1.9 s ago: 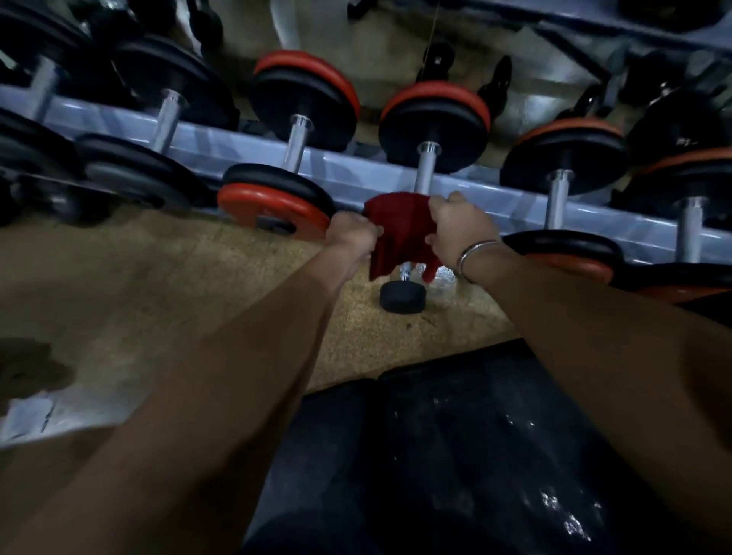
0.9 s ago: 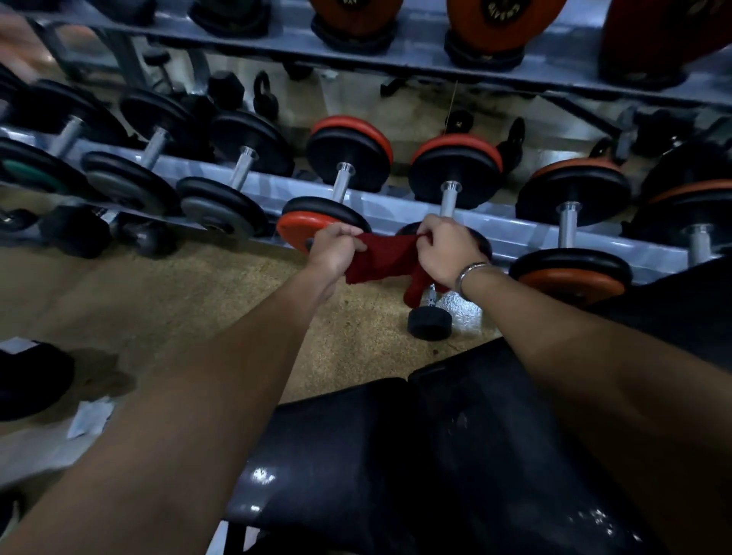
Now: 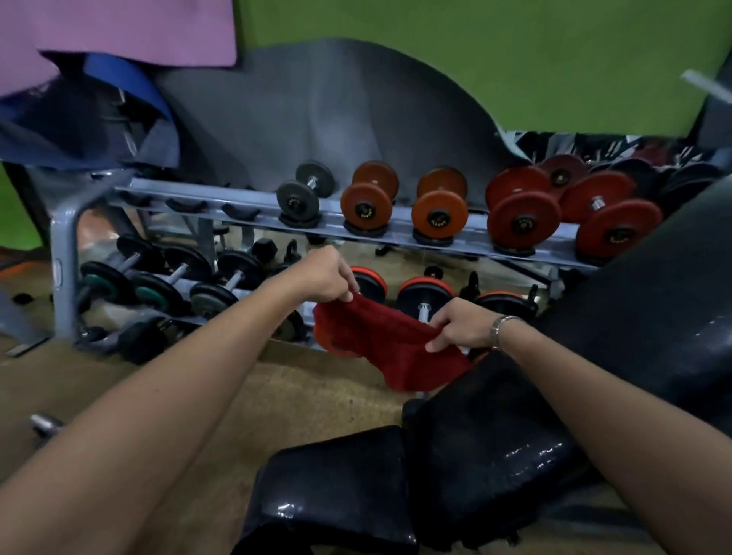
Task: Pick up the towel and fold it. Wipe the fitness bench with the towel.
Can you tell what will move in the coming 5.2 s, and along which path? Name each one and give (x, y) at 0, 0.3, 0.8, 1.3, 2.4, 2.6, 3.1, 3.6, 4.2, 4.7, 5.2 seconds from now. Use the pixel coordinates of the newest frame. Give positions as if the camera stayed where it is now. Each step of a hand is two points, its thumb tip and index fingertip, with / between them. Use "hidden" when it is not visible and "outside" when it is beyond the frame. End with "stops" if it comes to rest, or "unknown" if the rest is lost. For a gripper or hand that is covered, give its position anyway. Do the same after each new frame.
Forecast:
red towel: (389, 342) (393, 326) (401, 353) (368, 401) (293, 447) (283, 453) (281, 454) (282, 468) (262, 502) (277, 521) (295, 506)
left hand: (353, 297)/(358, 291) (359, 267)/(343, 270) (401, 299)/(382, 302) (336, 352)/(345, 368) (251, 480)/(258, 476) (249, 491)/(261, 485) (247, 499)/(260, 487) (249, 497)/(260, 488) (246, 500)/(260, 490) (254, 495)/(264, 486) (263, 495)/(262, 486)
right hand: (423, 349)/(432, 345) (434, 321)/(461, 329) (416, 325)/(405, 321) (360, 392)/(356, 368) (290, 451)/(287, 443) (285, 451)/(282, 450) (274, 448)/(271, 447) (266, 460)/(262, 460) (261, 503)/(259, 498) (279, 531)/(278, 522) (294, 514)/(292, 506)

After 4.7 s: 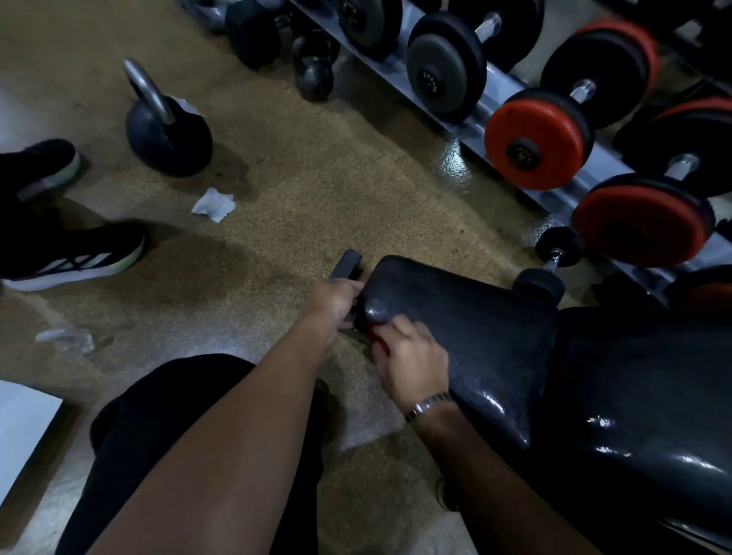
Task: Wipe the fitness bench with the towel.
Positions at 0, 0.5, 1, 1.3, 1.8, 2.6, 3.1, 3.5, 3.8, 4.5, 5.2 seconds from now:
red towel: (379, 339) (404, 335) (425, 323) (412, 332) (424, 305) (413, 301) (407, 317) (418, 367) (430, 356) (476, 382) (492, 422)
left hand: (356, 291)/(368, 287) (364, 296)/(368, 287) (381, 290)/(374, 274) (380, 290)/(381, 266) (383, 294)/(384, 260) (382, 291)/(384, 257) (369, 276)/(386, 262) (404, 303)/(386, 260) (403, 302)/(387, 259) (419, 316)/(399, 262) (434, 330)/(436, 282)
right hand: (378, 350)/(379, 341) (401, 343)/(402, 333) (423, 327)/(424, 317) (408, 338)/(409, 329) (423, 304)/(420, 300) (417, 271)/(409, 266) (405, 309)/(400, 305) (418, 382)/(419, 368) (429, 356)/(432, 344) (473, 386)/(480, 371) (487, 424)/(492, 405)

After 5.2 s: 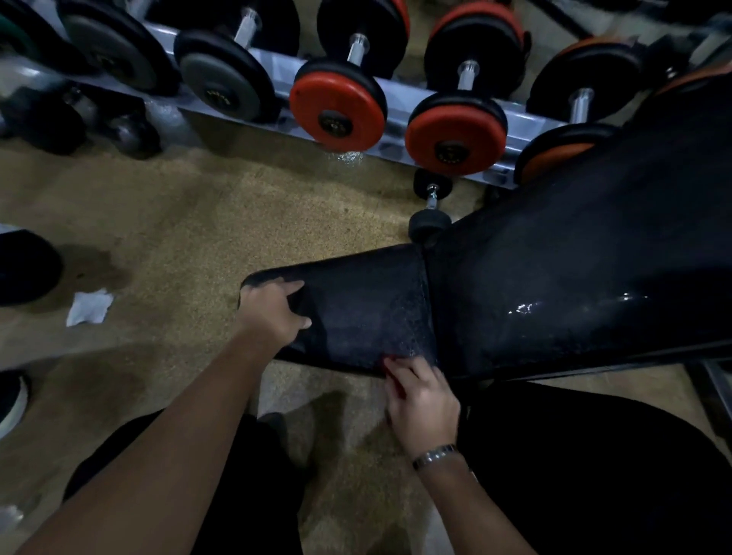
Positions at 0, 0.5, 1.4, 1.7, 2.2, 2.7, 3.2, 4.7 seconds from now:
red towel: (392, 375) (419, 387) (414, 376) (413, 369) (408, 347) (378, 337) (351, 343) (406, 337)
right hand: (389, 379)/(387, 361) (415, 385)/(414, 367) (420, 354)/(422, 337) (417, 344)/(417, 332) (414, 320)/(411, 312) (376, 318)/(374, 307) (348, 329)/(343, 316) (418, 308)/(418, 298)

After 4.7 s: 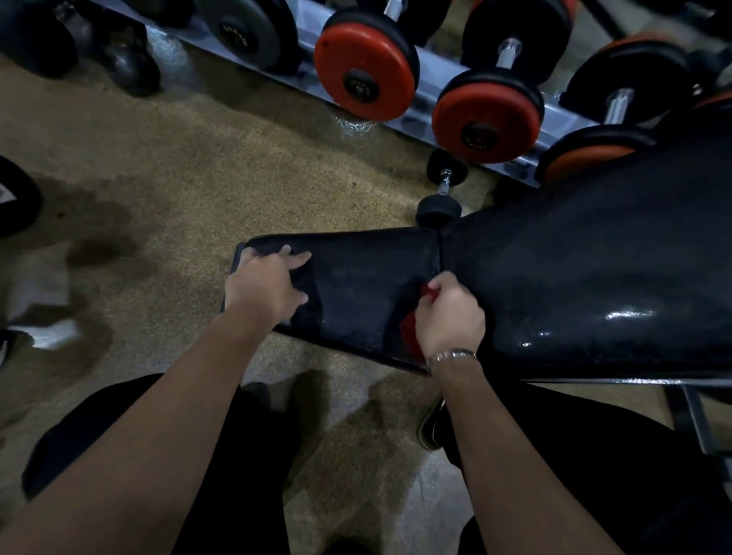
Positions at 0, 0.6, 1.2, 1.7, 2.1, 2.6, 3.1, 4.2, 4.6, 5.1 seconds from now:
red towel: (414, 324) (395, 312) (392, 305) (384, 298) (375, 296) (354, 285) (343, 276) (358, 278) (369, 301) (414, 303)
left hand: (303, 293)/(307, 246) (304, 291)/(307, 243) (297, 292)/(307, 246) (332, 292)/(315, 243) (331, 294)/(315, 246) (331, 294)/(315, 247) (329, 295)/(308, 251) (338, 283)/(323, 251) (330, 264)/(345, 231) (342, 270)/(353, 233)
right hand: (431, 295)/(431, 284) (398, 291)/(394, 283) (394, 286)/(388, 278) (385, 276)/(379, 269) (375, 275)/(369, 270) (354, 258)/(348, 256) (344, 246)/(336, 245) (348, 238)/(340, 234) (369, 279)/(361, 272) (436, 270)/(436, 259)

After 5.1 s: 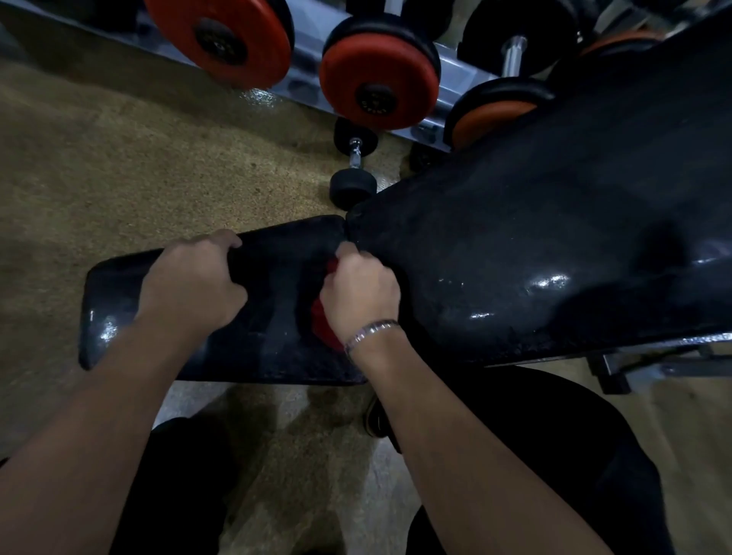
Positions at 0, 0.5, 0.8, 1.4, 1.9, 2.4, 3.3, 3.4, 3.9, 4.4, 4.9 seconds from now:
red towel: (324, 311) (310, 286) (322, 290) (280, 296) (288, 278) (311, 265) (328, 289) (333, 304) (333, 373) (339, 419) (347, 434)
left hand: (226, 287)/(236, 238) (236, 282)/(237, 244) (235, 279)/(236, 245) (230, 274)/(235, 243) (207, 272)/(230, 242) (252, 295)/(242, 239) (216, 277)/(225, 237) (217, 276)/(225, 238) (220, 283)/(226, 241) (215, 288)/(228, 251) (220, 294)/(228, 262)
right hand: (342, 269)/(341, 254) (323, 249)/(318, 240) (331, 250)/(326, 246) (270, 256)/(258, 248) (271, 238)/(259, 233) (309, 221)/(300, 219) (334, 238)/(332, 229) (338, 251)/(339, 237) (350, 316)/(351, 297) (358, 356)/(358, 340) (364, 372)/(365, 361)

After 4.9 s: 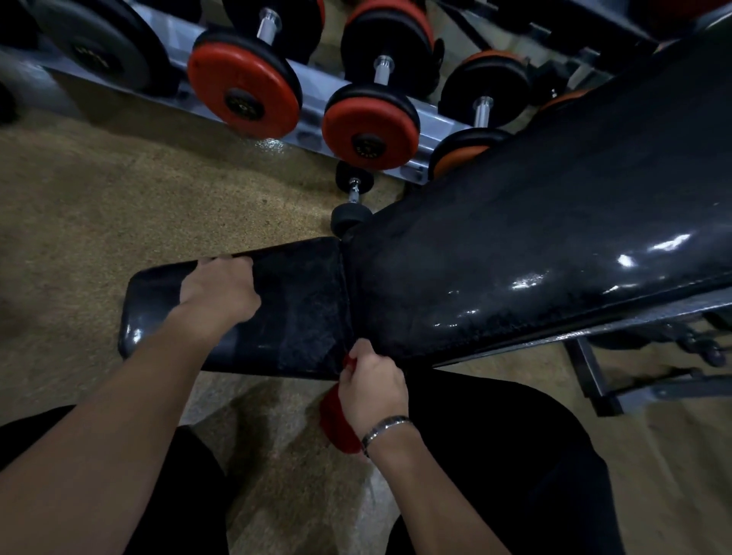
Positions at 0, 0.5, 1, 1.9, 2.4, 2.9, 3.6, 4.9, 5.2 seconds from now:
red towel: (337, 414) (362, 381) (376, 306) (393, 317) (398, 318) (372, 335) (366, 318) (366, 261) (365, 243)
left hand: (236, 296)/(243, 272) (328, 300)/(327, 293) (370, 281)/(376, 275) (381, 289)/(355, 303) (382, 315)/(350, 315) (344, 295)/(371, 276) (350, 311)/(356, 277) (331, 264)/(338, 256) (322, 312)/(322, 287)
right hand: (352, 362)/(354, 353) (353, 342)/(355, 334) (401, 308)/(422, 212) (428, 258)/(421, 256) (462, 239)/(441, 238) (409, 326)/(400, 292) (316, 360)/(367, 299) (388, 283)/(372, 267) (370, 258)/(359, 247)

